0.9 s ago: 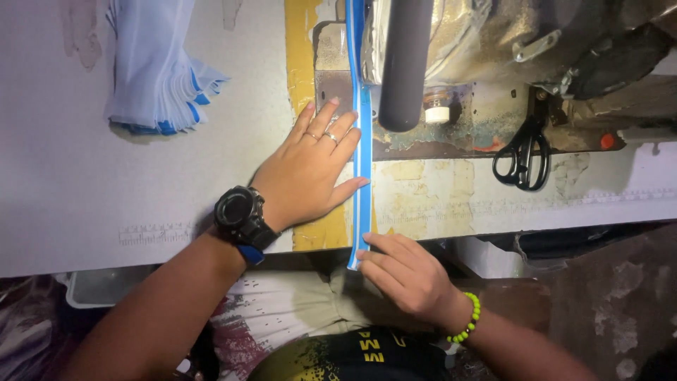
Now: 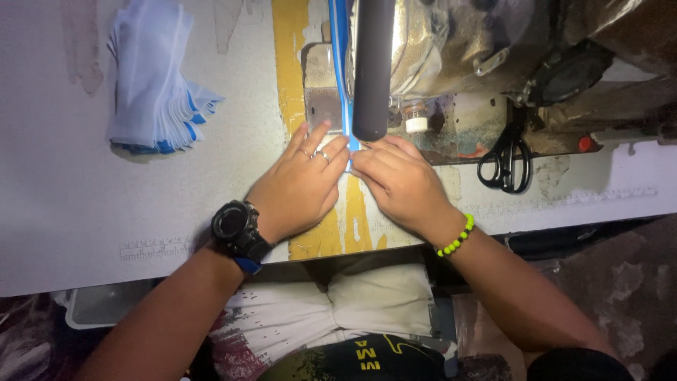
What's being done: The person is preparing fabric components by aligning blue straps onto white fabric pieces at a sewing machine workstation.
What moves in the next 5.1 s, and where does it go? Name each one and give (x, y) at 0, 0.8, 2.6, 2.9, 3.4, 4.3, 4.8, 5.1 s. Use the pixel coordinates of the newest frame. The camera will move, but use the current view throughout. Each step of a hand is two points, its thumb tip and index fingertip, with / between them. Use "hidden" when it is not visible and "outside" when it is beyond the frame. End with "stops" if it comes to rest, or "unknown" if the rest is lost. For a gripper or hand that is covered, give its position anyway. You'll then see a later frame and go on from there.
blue strap with white edging: (342, 74) (340, 33) (334, 12) stops
blue and white fabric strip: (146, 72) (146, 72) (123, 83) (246, 198) (275, 282) (395, 287) (381, 310) (389, 271)
left hand: (334, 178)/(349, 154) (344, 138)/(347, 125) (127, 146)/(121, 142) (303, 301)/(294, 295) (154, 256)/(201, 218) (353, 333)/(363, 300) (345, 338)/(361, 300) (389, 311)/(396, 276)
right hand: (355, 169)/(353, 165) (448, 145)/(461, 135) (506, 183)/(511, 177) (342, 239)/(322, 258) (333, 331)/(339, 334) (382, 297)/(373, 280) (430, 333)/(403, 316) (446, 276)/(376, 297)

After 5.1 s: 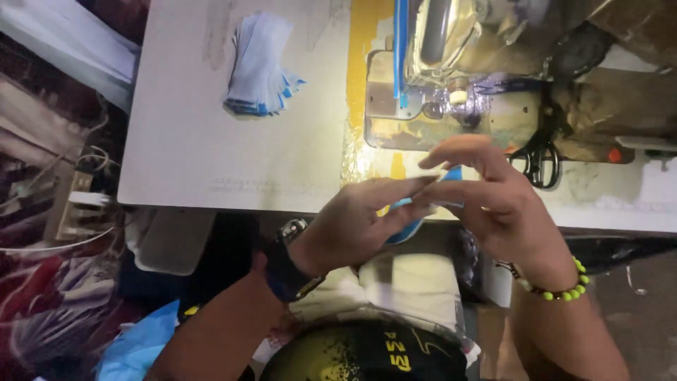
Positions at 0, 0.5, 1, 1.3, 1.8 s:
blue and white fabric strip: (425, 201) (395, 192) (380, 200) (381, 194) (391, 167)
left hand: (424, 217)/(433, 190) (395, 169)/(402, 160) (378, 164)/(379, 159) (382, 149)/(376, 154) (394, 117)/(394, 119)
right hand: (471, 200)/(417, 195) (386, 211)/(387, 210) (375, 238)/(374, 234) (381, 236)/(381, 231) (404, 224)/(388, 207)

